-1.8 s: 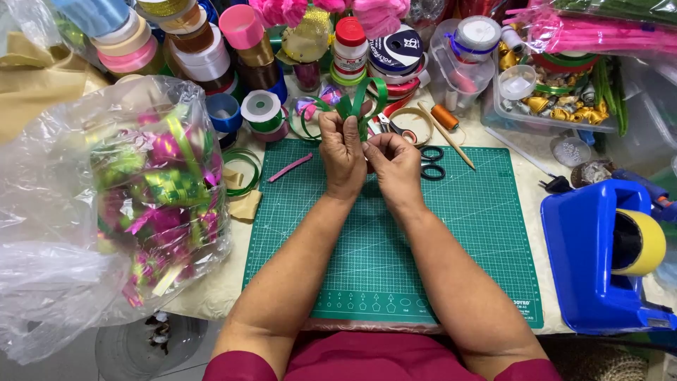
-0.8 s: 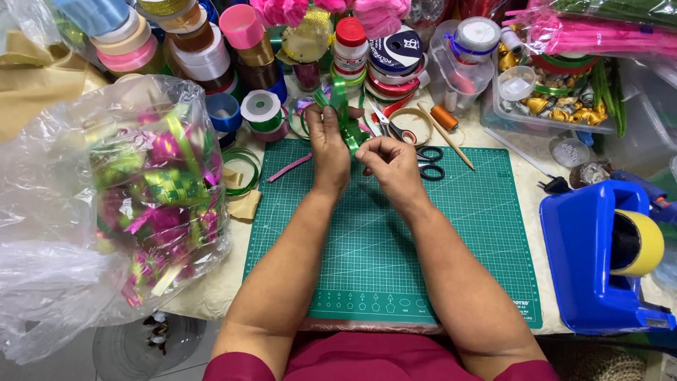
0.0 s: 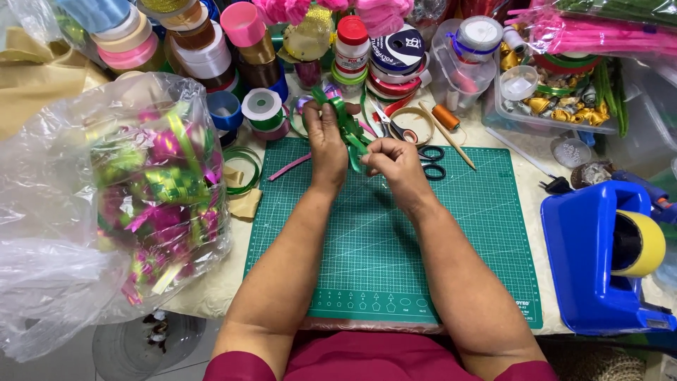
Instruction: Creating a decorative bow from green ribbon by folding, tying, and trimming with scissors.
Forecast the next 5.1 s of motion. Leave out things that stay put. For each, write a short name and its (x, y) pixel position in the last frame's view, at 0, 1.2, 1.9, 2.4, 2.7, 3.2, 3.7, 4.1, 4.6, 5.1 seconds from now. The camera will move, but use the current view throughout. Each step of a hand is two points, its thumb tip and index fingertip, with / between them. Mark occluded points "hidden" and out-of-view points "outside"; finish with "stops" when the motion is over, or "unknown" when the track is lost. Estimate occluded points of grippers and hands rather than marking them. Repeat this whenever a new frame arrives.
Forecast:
left hand: (322, 106)/(331, 108) (319, 98)/(336, 104) (339, 102)/(367, 106) (345, 103)/(362, 126) (340, 102)/(366, 127) (342, 105)/(365, 116) (344, 113)/(356, 118) (353, 116)/(366, 121) (344, 108)/(359, 117) (340, 107)/(361, 117)
right hand: (361, 154)/(360, 160) (361, 155)/(358, 159) (357, 150)/(356, 155) (358, 152)/(357, 155) (363, 150)/(362, 154) (379, 134)/(375, 138) (361, 146)/(363, 138) (363, 147)/(372, 144) (359, 148)/(369, 143) (357, 152)/(366, 151)

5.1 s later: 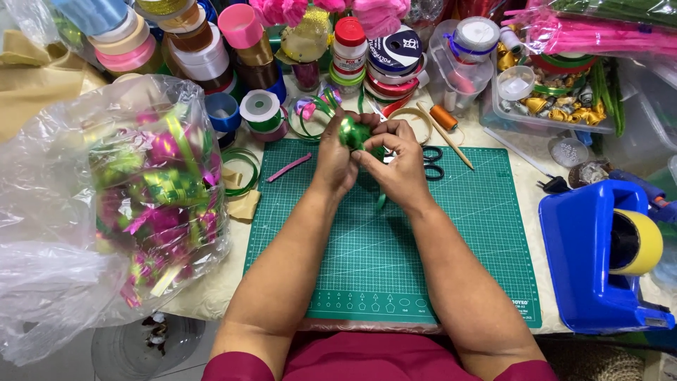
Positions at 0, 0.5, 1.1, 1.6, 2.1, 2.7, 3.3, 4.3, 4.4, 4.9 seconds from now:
green ribbon bow: (354, 133) (355, 132) (348, 127) (342, 127) (337, 125) (332, 125) (336, 126) (272, 110) (277, 110) (337, 124)
left hand: (338, 108)/(359, 118) (337, 108)/(357, 116) (324, 105)/(345, 109) (316, 103)/(340, 108) (309, 102)/(333, 106) (311, 99)/(327, 106) (316, 101)/(332, 108) (237, 99)/(256, 96) (244, 98)/(263, 96) (312, 103)/(331, 106)
right hand: (355, 153)/(364, 151) (358, 149)/(364, 147) (362, 153)/(365, 154) (360, 153)/(365, 155) (358, 154)/(364, 157) (358, 149)/(361, 140) (361, 148)/(369, 142) (439, 142)/(441, 142) (439, 144)/(443, 144) (372, 144)/(374, 133)

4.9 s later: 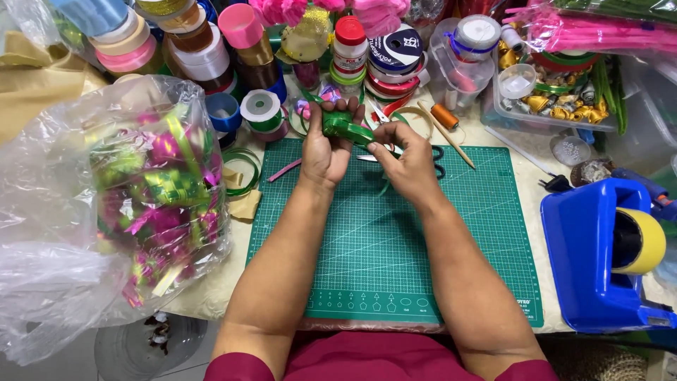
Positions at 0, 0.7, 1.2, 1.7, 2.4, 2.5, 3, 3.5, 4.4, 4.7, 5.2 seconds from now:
green ribbon bow: (337, 124) (366, 119) (363, 114) (368, 116) (361, 113) (360, 112) (361, 117) (353, 116) (367, 118) (373, 120) (377, 120)
left hand: (312, 103)/(331, 105) (335, 102)/(363, 95) (351, 119)/(347, 102) (363, 114)/(357, 99) (353, 104)/(347, 104) (351, 101)/(344, 102) (351, 104)/(341, 108) (346, 103)/(343, 100) (361, 111)/(351, 99) (371, 116)/(362, 102) (360, 112)/(360, 105)
right hand: (372, 143)/(374, 132) (384, 145)/(383, 145) (415, 117)/(415, 112) (384, 137)/(389, 135) (398, 127)/(396, 119) (392, 138)/(390, 121) (421, 118)/(408, 107) (433, 111)/(431, 105) (380, 136)/(392, 116) (382, 131)/(388, 122) (387, 130)/(387, 127)

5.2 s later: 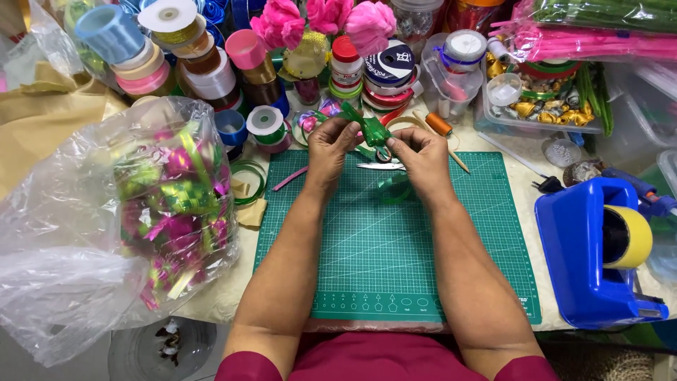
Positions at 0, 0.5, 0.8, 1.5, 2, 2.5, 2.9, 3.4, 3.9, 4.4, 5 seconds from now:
green ribbon bow: (373, 130) (364, 132) (374, 131) (358, 123) (356, 121) (366, 127) (362, 128) (360, 131) (360, 131) (366, 120) (384, 120)
left hand: (357, 123)/(357, 117) (345, 120)/(345, 125) (362, 126)/(359, 111) (344, 115)/(345, 117) (341, 114)/(343, 118) (356, 126)/(357, 113) (349, 129)/(352, 110) (343, 131)/(349, 114) (345, 132)/(351, 115) (354, 120)/(355, 119) (374, 129)/(372, 126)
right hand: (383, 139)/(383, 137) (388, 136)/(388, 128) (392, 134)/(390, 130) (409, 131)/(417, 117) (426, 115)/(427, 108) (447, 112)/(443, 102) (477, 118)/(466, 103) (473, 121)/(485, 113) (415, 122)/(409, 109) (423, 118)/(424, 109) (381, 136)/(395, 129)

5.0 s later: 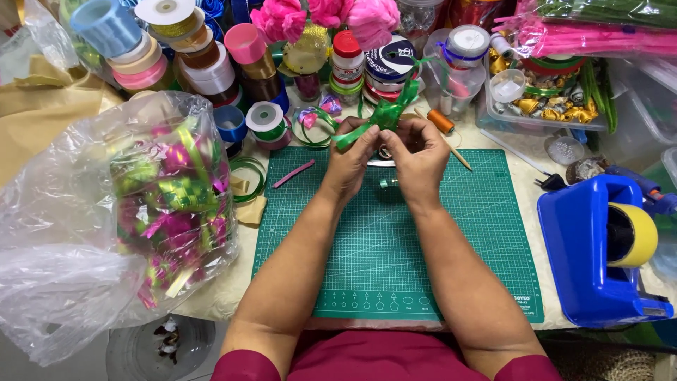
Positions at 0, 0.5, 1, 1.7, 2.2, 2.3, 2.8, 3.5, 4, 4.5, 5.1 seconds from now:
green ribbon bow: (386, 116) (389, 116) (388, 115) (379, 123) (358, 166) (357, 169) (350, 158) (353, 152) (348, 154) (354, 146) (353, 148)
left hand: (376, 125)/(374, 122) (380, 129)/(375, 123) (381, 129)/(375, 126) (371, 119)/(367, 107) (349, 116)/(374, 122) (354, 119)/(366, 127) (324, 109)/(338, 121) (321, 108)/(337, 121) (312, 107)/(328, 119) (334, 110)/(371, 116) (343, 113)/(362, 127)
right hand: (383, 133)/(397, 125) (388, 127)/(400, 122) (388, 127)/(400, 124) (382, 135)/(387, 138) (369, 176)/(372, 173) (368, 177)/(370, 174) (355, 167)/(358, 165) (354, 167)/(360, 169) (354, 169)/(360, 171) (365, 149)/(369, 156) (364, 154)/(368, 159)

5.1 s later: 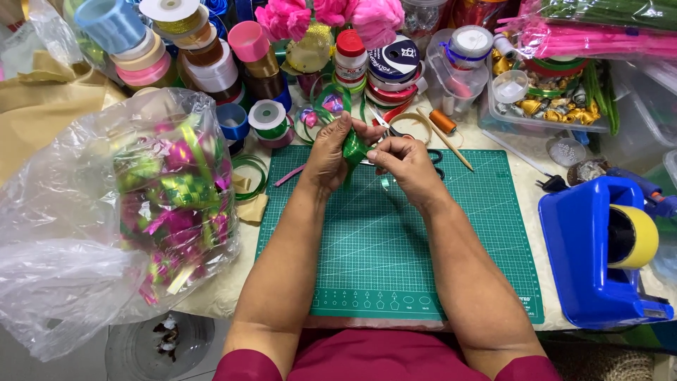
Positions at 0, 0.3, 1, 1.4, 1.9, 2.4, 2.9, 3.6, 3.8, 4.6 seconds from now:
green ribbon bow: (355, 147) (361, 146) (360, 151) (389, 127) (395, 118) (381, 124) (391, 111) (388, 116) (383, 122) (378, 127)
left hand: (346, 112)/(365, 126) (358, 119)/(378, 118) (372, 119)/(379, 123) (372, 144)/(367, 125) (354, 114)/(340, 92) (369, 121)/(376, 101) (383, 133)/(380, 98) (382, 132)/(379, 95) (364, 123)/(373, 96) (361, 124)/(371, 102)
right hand: (367, 153)/(371, 158) (373, 145)/(375, 150) (360, 158)/(356, 129) (382, 139)/(387, 125) (395, 128)/(398, 117) (391, 129)/(404, 107) (391, 131)/(394, 130) (390, 130)/(392, 134) (378, 137)/(385, 139) (377, 143)/(385, 147)

